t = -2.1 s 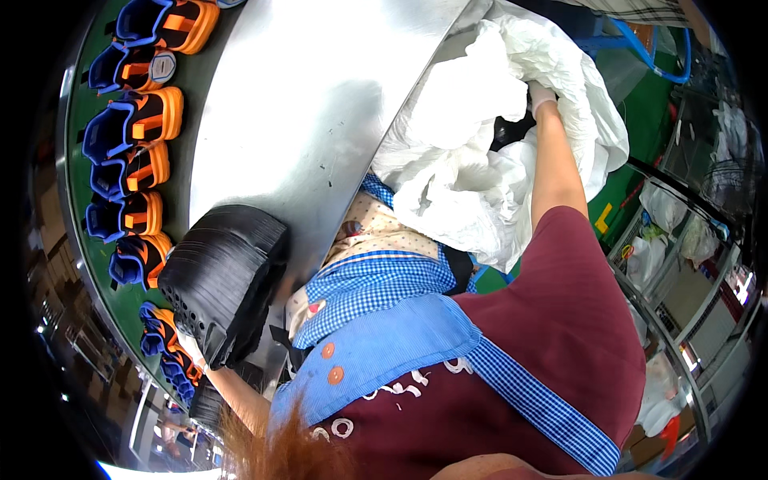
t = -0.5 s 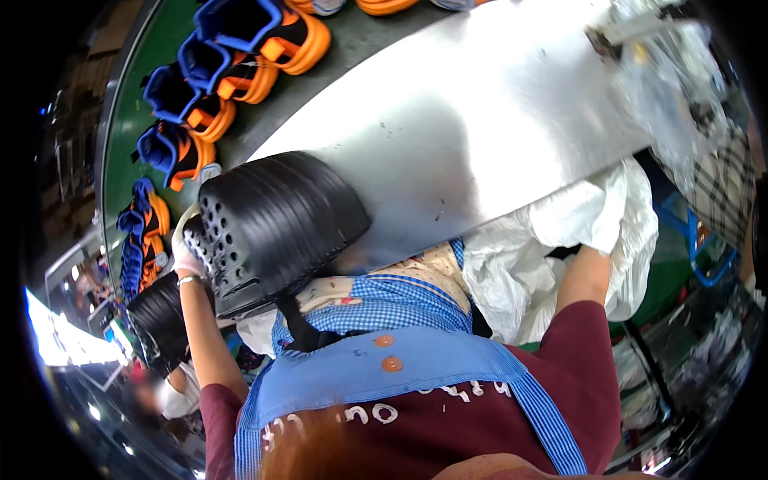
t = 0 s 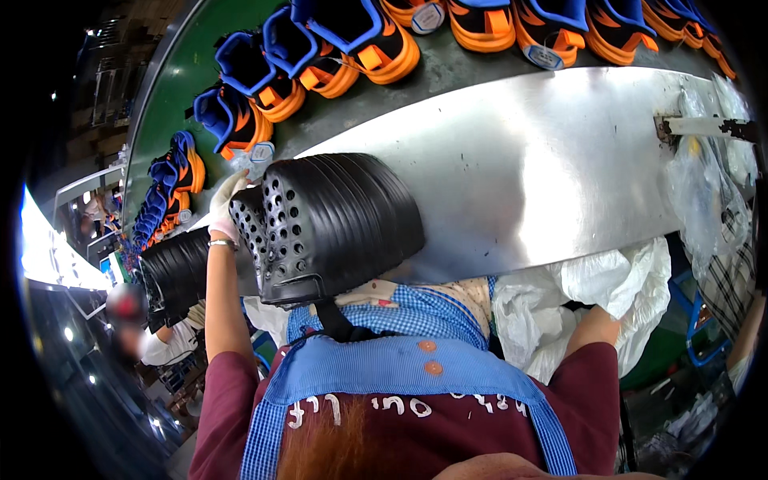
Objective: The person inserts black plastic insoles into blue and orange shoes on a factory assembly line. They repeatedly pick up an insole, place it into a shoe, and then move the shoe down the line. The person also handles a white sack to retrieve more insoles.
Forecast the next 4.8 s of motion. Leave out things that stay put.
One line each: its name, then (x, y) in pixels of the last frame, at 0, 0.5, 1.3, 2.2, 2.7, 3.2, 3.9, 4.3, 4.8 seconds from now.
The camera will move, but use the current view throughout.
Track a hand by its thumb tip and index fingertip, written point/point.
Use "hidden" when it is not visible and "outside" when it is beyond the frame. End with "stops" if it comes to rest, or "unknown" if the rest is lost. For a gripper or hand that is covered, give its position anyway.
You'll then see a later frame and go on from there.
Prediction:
stack of black perforated inserts: hidden hidden (588, 282) (573, 286) (630, 290) (540, 191) (582, 189) (647, 197) (647, 179)
left hand: (242, 179)/(245, 169) (215, 157)/(223, 145) (125, 250)/(133, 210) (480, 305)/(502, 291) (522, 310)/(561, 278) (534, 238)/(566, 204) (576, 211)/(613, 172) (645, 189)/(687, 166) (637, 193)/(677, 149)
right hand: (634, 219)/(645, 218) (619, 291)/(627, 288) (582, 277)/(593, 267) (572, 273)/(571, 274) (674, 320)/(676, 299) (552, 275)/(560, 269) (582, 282)/(586, 281) (584, 307)/(588, 306) (599, 267)/(597, 273)

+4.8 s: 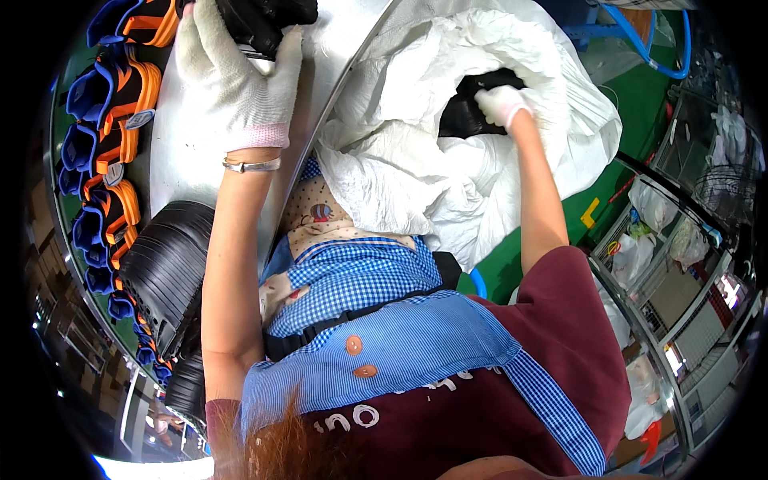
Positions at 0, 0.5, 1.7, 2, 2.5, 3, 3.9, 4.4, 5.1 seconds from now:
stack of black perforated inserts: (264, 22) (265, 26) (267, 20) (264, 24) (258, 28) (248, 34) (279, 18) (268, 5) (212, 29)
stack of black perforated inserts: hidden hidden hidden hidden hidden hidden hidden (545, 150) outside
left hand: (307, 27)/outside (301, 37)/(210, 3) (298, 29)/outside (295, 30)/outside (280, 33)/outside (276, 41)/(183, 12) (281, 30)/outside (295, 11)/outside (254, 59)/(192, 34)
right hand: (484, 95)/(492, 101) (517, 83)/(525, 86) (546, 100)/(550, 105) (550, 93)/(554, 97) (561, 81)/(565, 83) (567, 77)/(570, 78) (558, 85)/(562, 83) (580, 151)/(583, 127) outside

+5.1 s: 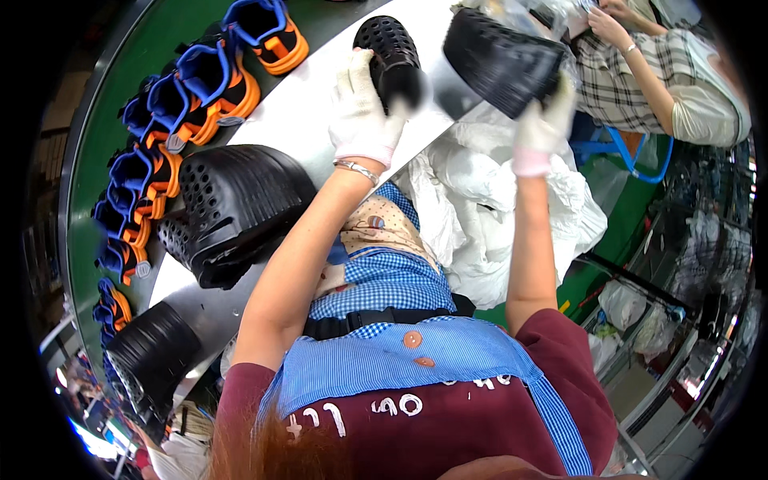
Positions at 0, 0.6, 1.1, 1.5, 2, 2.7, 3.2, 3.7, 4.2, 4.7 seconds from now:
stack of black perforated inserts: (390, 60) (338, 112) stops
stack of black perforated inserts: (504, 66) (397, 21) (394, 32) stops
black perforated shoe insert: hidden hidden hidden (365, 87) (187, 119) (133, 331) (132, 310) (126, 289) hidden hidden
blue and orange shoe: (122, 256) (122, 256) (122, 256) (121, 262) (138, 252) (127, 290) (127, 290) (131, 296) (136, 285) (137, 278)
left hand: (396, 98)/(374, 52) (184, 263)/(162, 224) (144, 255)/(129, 251) (136, 251)/(136, 252) (134, 236)/(130, 232) (115, 338)/(114, 312) (125, 314)/(128, 301) (150, 298)/(138, 296) (155, 281)/(160, 280) (151, 285)/(146, 283)
right hand: (531, 97)/(554, 66) (432, 66)/(414, 39) (444, 111)/(414, 67) (419, 136)/(396, 85) (248, 190)/(206, 104) (144, 351)/(132, 311) (132, 323)/(132, 302) (131, 295)/(130, 280) (135, 283)/(136, 274) (122, 272)/(118, 250)

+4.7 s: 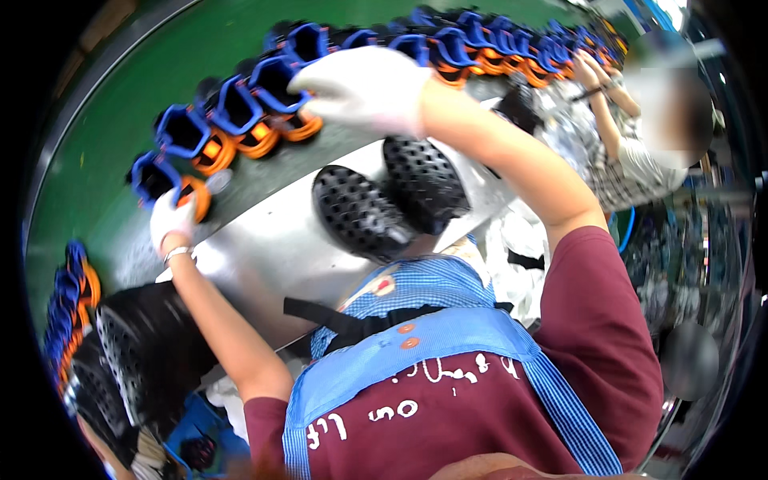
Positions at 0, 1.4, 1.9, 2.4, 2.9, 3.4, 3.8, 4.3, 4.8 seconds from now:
black perforated shoe insert: hidden (343, 148) (203, 188) (155, 163) (150, 164) hidden hidden hidden hidden
blue and orange shoe: (166, 184) (120, 233) stops
blue and orange shoe: (194, 138) (194, 138) (194, 138) (143, 169) (156, 165) (152, 169) (145, 185) (124, 202) (124, 202)
blue and orange shoe: (240, 116) (240, 116) (240, 116) (240, 116) (240, 116) (240, 116) (240, 116) (181, 156) (163, 171)
left hand: (188, 200)/(177, 196) (279, 144)/(313, 113) (202, 186)/(217, 167) (175, 168)/(174, 173) (190, 175)/(181, 175) (190, 172)/(190, 180) (157, 181)/(150, 191) (206, 164)/(193, 169) (196, 182)/(171, 175)
right hand: (309, 112)/(302, 93) (429, 182)/(404, 118) (241, 209)/(263, 178) (168, 167)/(204, 143) (153, 166)/(167, 148) (147, 167)/(156, 157) (254, 69)/(259, 59) (533, 148)/(535, 133) (528, 166)/(524, 147)

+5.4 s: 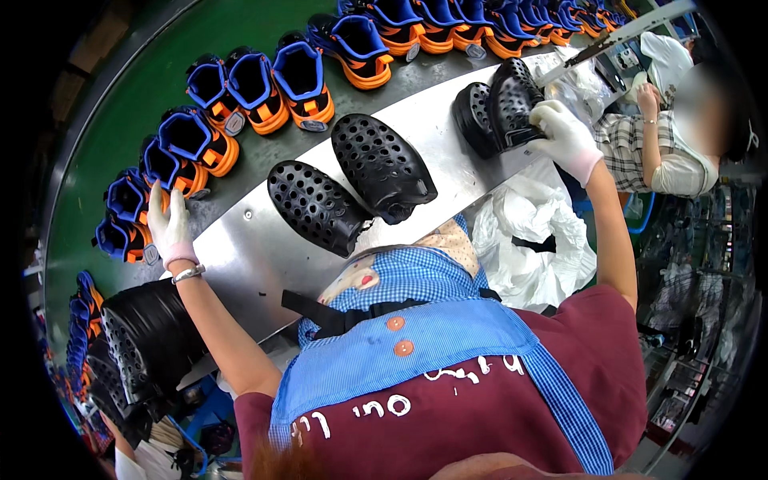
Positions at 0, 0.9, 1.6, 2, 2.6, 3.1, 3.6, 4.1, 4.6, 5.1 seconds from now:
black perforated shoe insert: (516, 102) (518, 92) (593, 111) (573, 114) (292, 98) (165, 167) (205, 115) (236, 72) (177, 158) (155, 183)
black perforated shoe insert: hidden hidden (542, 96) (497, 118) hidden hidden hidden hidden hidden hidden
blue and orange shoe: (168, 168) (168, 168) (168, 168) (168, 168) (168, 168) (168, 168) (133, 191) (170, 180) (133, 214) (134, 212)
left hand: (172, 189)/(157, 182) (187, 156)/(182, 145) (522, 97)/(517, 102) (478, 148)/(470, 134) (263, 76)/(297, 76) (143, 171)/(146, 168) (160, 165)/(155, 184) (188, 155)/(186, 153) (149, 202)/(126, 209) (130, 200)/(133, 197)
right hand: (533, 148)/(532, 124) (544, 123)/(544, 101) (602, 145)/(612, 129) (583, 145)/(596, 129) (346, 123)/(324, 82) (162, 199)/(190, 165) (198, 124)/(220, 104) (253, 64)/(258, 49) (167, 163)/(181, 143) (147, 194)/(163, 174)

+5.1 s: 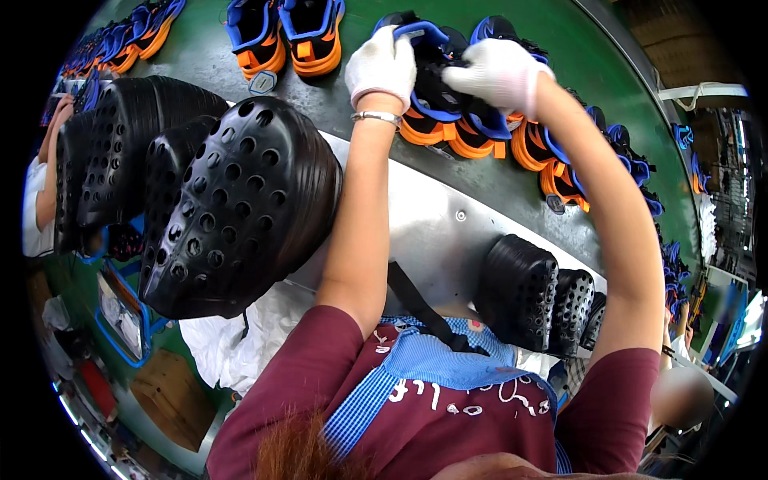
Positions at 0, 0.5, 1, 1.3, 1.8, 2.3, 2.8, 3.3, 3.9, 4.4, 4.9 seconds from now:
black perforated shoe insert: hidden hidden hidden hidden hidden hidden hidden hidden (621, 311) (596, 264) (518, 159)
blue and orange shoe: (390, 48) (400, 57) (390, 62) (381, 54) (351, 38) stops
blue and orange shoe: (428, 96) (428, 96) (428, 96) (428, 96) (464, 83) (492, 108) (456, 62) (492, 64) (441, 64) (447, 70) (447, 70)
blue and orange shoe: hidden hidden hidden hidden (464, 39) (499, 63) (491, 48) stops
left hand: (405, 36)/(398, 33) (426, 102)/(406, 79) (434, 107)/(420, 111) (416, 88)/(393, 89) (465, 125)/(451, 105) (490, 133)/(477, 107) (452, 92)/(429, 87) (465, 103)/(447, 97) (445, 89)/(434, 71) (606, 243)/(603, 236) (529, 151)/(530, 142)
right hand: (453, 80)/(474, 89) (411, 61)/(418, 61) (413, 49)/(421, 53) (441, 36)/(444, 37) (491, 109)/(489, 102) (561, 170)/(561, 163) (615, 318)/(624, 313) (607, 300)/(616, 290) (611, 319)/(622, 318) (596, 313)/(624, 291) (530, 199)/(551, 182)

